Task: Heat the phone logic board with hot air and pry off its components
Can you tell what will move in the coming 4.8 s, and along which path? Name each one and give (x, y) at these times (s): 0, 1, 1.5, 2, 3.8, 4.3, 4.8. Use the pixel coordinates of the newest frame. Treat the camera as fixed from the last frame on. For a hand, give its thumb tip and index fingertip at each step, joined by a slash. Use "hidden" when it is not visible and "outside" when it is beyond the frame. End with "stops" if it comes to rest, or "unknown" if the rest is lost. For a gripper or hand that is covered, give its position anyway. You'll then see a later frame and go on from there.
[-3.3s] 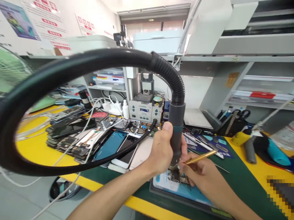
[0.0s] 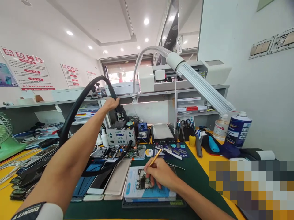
dark smartphone with working screen: hidden (37, 170) (46, 166) (53, 162) hidden (34, 166) (31, 165)
left hand: (119, 99)/(115, 98) (24, 189)/(23, 196) unknown

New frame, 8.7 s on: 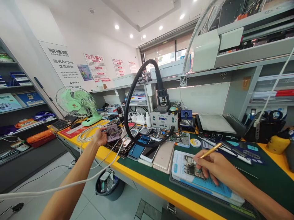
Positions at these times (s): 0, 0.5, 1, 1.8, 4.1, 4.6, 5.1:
left hand: (108, 125)/(112, 127) (108, 125)/(113, 127) (107, 125)/(112, 126) (107, 124)/(112, 126) (118, 123)/(116, 125) (118, 125)/(116, 127) (109, 133)/(107, 132)

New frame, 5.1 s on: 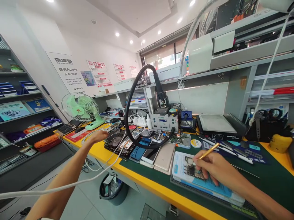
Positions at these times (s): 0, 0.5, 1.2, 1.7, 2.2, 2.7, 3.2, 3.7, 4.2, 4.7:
left hand: (111, 136)/(110, 135) (112, 142)/(111, 141) (101, 134)/(100, 134) (153, 201)/(165, 191) (183, 173)/(191, 157) (185, 170)/(191, 155) stops
right hand: (192, 158)/(195, 165) (192, 159)/(195, 164) (193, 161)/(195, 162) (197, 159)/(197, 160) (197, 160)/(200, 162) (196, 159)/(198, 162) (195, 158)/(196, 161) (195, 159)/(196, 160) (197, 163)/(197, 163) (198, 163)/(198, 163)

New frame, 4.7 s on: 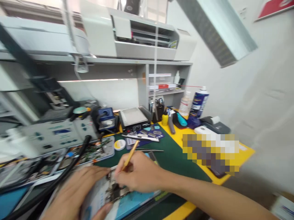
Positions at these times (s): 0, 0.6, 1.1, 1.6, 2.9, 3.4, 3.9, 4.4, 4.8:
gold-handled prying knife: (130, 156) (133, 149) (133, 149) (131, 152) (133, 149) (134, 148) (133, 148) (133, 148) (132, 150)
right hand: (118, 181)/(119, 179) (115, 168)/(122, 180) (115, 165)/(121, 181) (112, 171)/(119, 189) (115, 167)/(122, 178) (117, 167)/(122, 175) (115, 166)/(120, 177) (115, 167)/(121, 178) (114, 169)/(120, 179)

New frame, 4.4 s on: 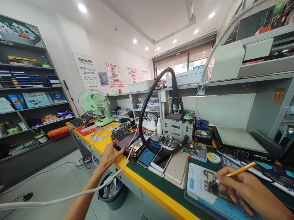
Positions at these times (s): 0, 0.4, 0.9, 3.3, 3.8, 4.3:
left hand: (123, 147)/(118, 141) (125, 150)/(124, 145) (133, 157)/(136, 154) unknown
right hand: (215, 171)/(217, 184) (214, 172)/(217, 184) (214, 173)/(218, 186) (216, 177)/(217, 182) stops

